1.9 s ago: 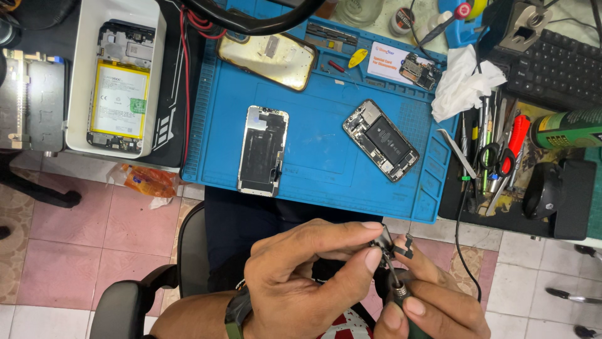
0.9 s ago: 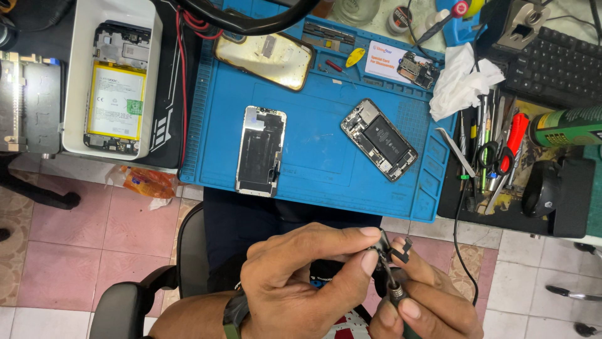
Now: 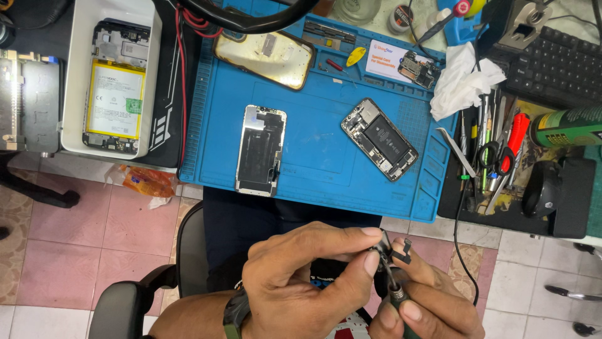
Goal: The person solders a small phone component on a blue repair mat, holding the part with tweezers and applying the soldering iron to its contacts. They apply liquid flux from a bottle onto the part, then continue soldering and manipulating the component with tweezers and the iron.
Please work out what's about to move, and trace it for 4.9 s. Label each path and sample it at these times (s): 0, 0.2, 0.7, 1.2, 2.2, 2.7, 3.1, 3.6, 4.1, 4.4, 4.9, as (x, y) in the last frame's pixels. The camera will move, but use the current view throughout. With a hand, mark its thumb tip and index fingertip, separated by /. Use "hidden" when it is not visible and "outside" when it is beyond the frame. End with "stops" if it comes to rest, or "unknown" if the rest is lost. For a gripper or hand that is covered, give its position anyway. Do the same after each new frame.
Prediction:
green-handled soldering iron: (402, 305) (402, 305) (399, 300) (407, 307) (499, 296) (475, 278) (463, 283) (465, 282) (458, 278) (459, 276) (471, 303)
small phone component with flex cable: (384, 249) (384, 248) (381, 245) (384, 250) (376, 249) (383, 248) (389, 251) (396, 255) (401, 255) (402, 253) (411, 274)
left hand: (371, 257)/(368, 228) (370, 255)/(368, 227) (368, 252)/(367, 225) (372, 261)/(369, 230) (352, 248)/(357, 228) (360, 245)/(364, 227) (363, 244)/(372, 225) (374, 259)/(385, 232) (380, 262)/(390, 231) (382, 260)/(391, 227) (392, 281)/(403, 246)
right hand: (391, 305)/(413, 289) (398, 299)/(414, 280) (386, 297)/(412, 285) (396, 307)/(418, 294) (487, 313)/(504, 295) (435, 266)/(473, 266) (398, 272)/(464, 266) (407, 268)/(466, 266) (410, 276)/(459, 262) (412, 286)/(459, 262) (423, 303)/(477, 289)

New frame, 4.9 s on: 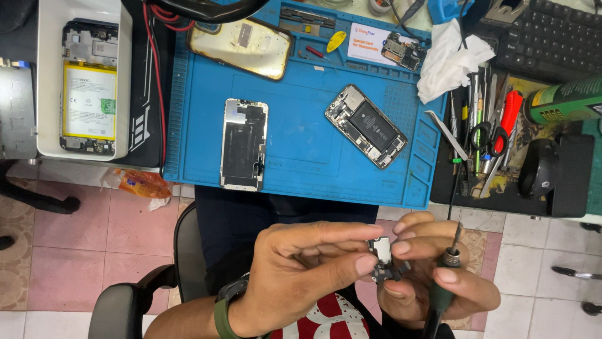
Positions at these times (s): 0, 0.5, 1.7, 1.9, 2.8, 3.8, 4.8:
green-handled soldering iron: (443, 282) (456, 287) (458, 292) (457, 290) (384, 190) (362, 76) (390, 196)
small phone component with flex cable: (383, 256) (401, 266) (404, 270) (402, 268) (309, 168) (294, 167) (303, 149)
amber flux bottle: outside outside outside outside outside (305, 45) (364, 170)
left hand: (362, 264)/(374, 229) (369, 276)/(376, 242) (388, 292)/(389, 272) (387, 289)/(389, 269) (304, 169)/(307, 153) outside (297, 153)/(295, 145)
right hand: (396, 285)/(449, 268) (401, 289)/(464, 271) (398, 295)/(466, 275) (395, 291)/(464, 274) (360, 166)/(363, 151) (330, 47)/(359, 40) (358, 180)/(389, 175)

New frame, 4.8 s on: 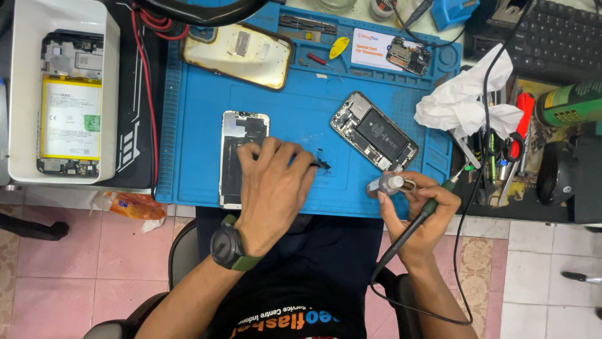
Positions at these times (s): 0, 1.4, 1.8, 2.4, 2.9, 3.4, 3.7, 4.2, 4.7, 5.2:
green-handled soldering iron: (423, 215) (375, 217) (362, 206) (358, 200) (357, 200) (357, 203) (416, 193) (377, 210) (342, 196) (339, 189)
small phone component with flex cable: (319, 164) (310, 150) (306, 142) (302, 141) (303, 141) (303, 143) (305, 144) (304, 148) (306, 143) (307, 138)
amber flux bottle: (388, 186) (354, 206) (347, 202) (349, 200) (349, 202) (349, 205) (411, 195) (457, 148) stops
left hand: (313, 169)/(311, 159) (305, 159)/(308, 149) (301, 150)/(303, 141) (299, 147)/(299, 141) (298, 147)/(300, 140) (299, 148)/(300, 141) (299, 149)/(299, 143) (302, 155)/(300, 140) (304, 150)/(299, 136) (305, 145)/(300, 132)
right hand: (382, 197)/(422, 191) (340, 204)/(369, 195) (329, 194)/(359, 189) (328, 184)/(355, 184) (327, 185)/(353, 185) (326, 185)/(353, 185) (381, 172)/(416, 181) (361, 213)/(373, 184) (325, 185)/(334, 174) (323, 181)/(333, 169)

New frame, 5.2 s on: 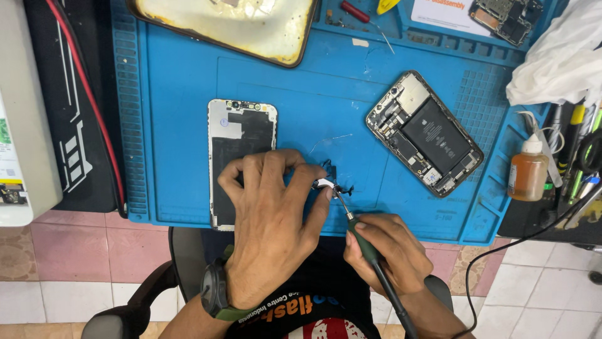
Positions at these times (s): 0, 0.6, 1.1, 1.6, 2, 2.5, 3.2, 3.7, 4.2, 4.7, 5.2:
green-handled soldering iron: (369, 250) (365, 251) (365, 256) (366, 244) (368, 239) (366, 238) (369, 239) (469, 241) (560, 152) outside (423, 284)
curved metal tweezers: (545, 148) (545, 148) (545, 148) (545, 148) (545, 148) (545, 148) (545, 148) (545, 148) (521, 231) (494, 326) (315, 222)
left hand: (326, 194)/(320, 175) (325, 193)/(319, 173) (327, 195)/(320, 175) (330, 177)/(322, 160) (332, 170)/(324, 153) (331, 167)/(323, 151) (332, 168)/(324, 151) (334, 172)/(327, 152) (282, 233)/(280, 227) outside/(401, 314) (319, 237)/(314, 233)
right hand: (346, 230)/(363, 222) (343, 231)/(356, 223) (342, 234)/(352, 227) (346, 229)/(355, 218) (348, 227)/(354, 215) (348, 225)/(355, 213) (351, 227)/(356, 215) (432, 227)/(460, 212) (545, 137)/(566, 134) outside (403, 280)/(425, 253)

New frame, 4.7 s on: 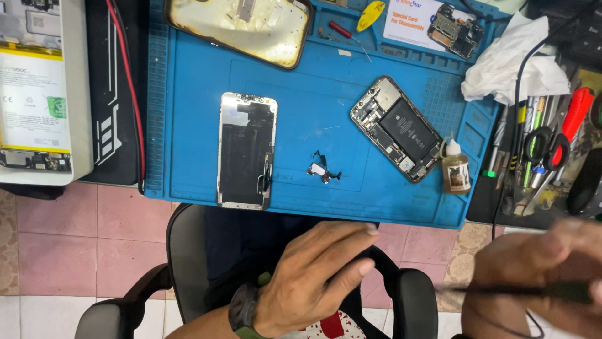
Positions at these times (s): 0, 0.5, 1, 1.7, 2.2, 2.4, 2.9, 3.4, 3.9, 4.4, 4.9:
green-handled soldering iron: (564, 292) (394, 233) (360, 210) stops
curved metal tweezers: (461, 289) (307, 204) (319, 187) stops
left hand: (370, 262)/(371, 232) (310, 200)/(306, 196) (304, 184)/(315, 163) (304, 182)/(312, 162) (305, 179)/(311, 161) (305, 180)/(311, 162) (304, 181)/(311, 162) (305, 179)/(311, 162) (309, 175)/(311, 161) stops
right hand: (545, 240)/(555, 265) (379, 232)/(395, 208) (346, 206)/(355, 190) (345, 205)/(351, 191) (344, 207)/(348, 194) stops

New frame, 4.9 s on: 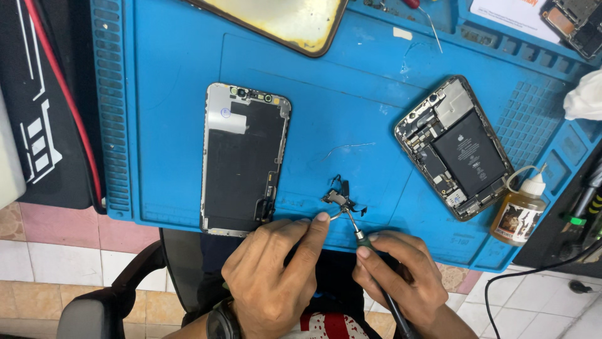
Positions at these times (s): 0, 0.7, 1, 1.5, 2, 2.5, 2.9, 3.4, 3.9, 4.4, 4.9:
green-handled soldering iron: (373, 269) (375, 270) (391, 277) (374, 269) (405, 298) (405, 247) (407, 250) (470, 324) (451, 284) (433, 281) (442, 298)
small phone component with flex cable: (339, 197) (339, 198) (339, 197) (338, 198) (336, 205) (336, 205) (336, 205) (336, 205) (336, 205) (339, 209) (345, 217)
curved metal tweezers: (332, 218) (331, 218) (331, 219) (317, 228) (302, 241) (307, 256) (294, 259) (321, 258) (322, 230) (331, 227) (336, 242)
left hand: (317, 229)/(320, 215) (317, 229)/(320, 216) (317, 231)/(320, 218) (303, 242)/(305, 223) (293, 247)/(287, 235) (301, 263)/(295, 250) (291, 266)/(282, 254) (314, 269)/(310, 254) (317, 245)/(311, 230) (329, 238)/(326, 211) (335, 247)/(334, 229)
right hand: (355, 257)/(359, 247) (359, 253)/(364, 249) (370, 260)/(381, 260) (337, 262)/(347, 238) (367, 280)/(369, 272) (368, 236)/(384, 216) (369, 242)/(385, 222) (453, 329)/(464, 282) (426, 268)/(441, 256) (408, 257)/(416, 250) (418, 280)/(431, 261)

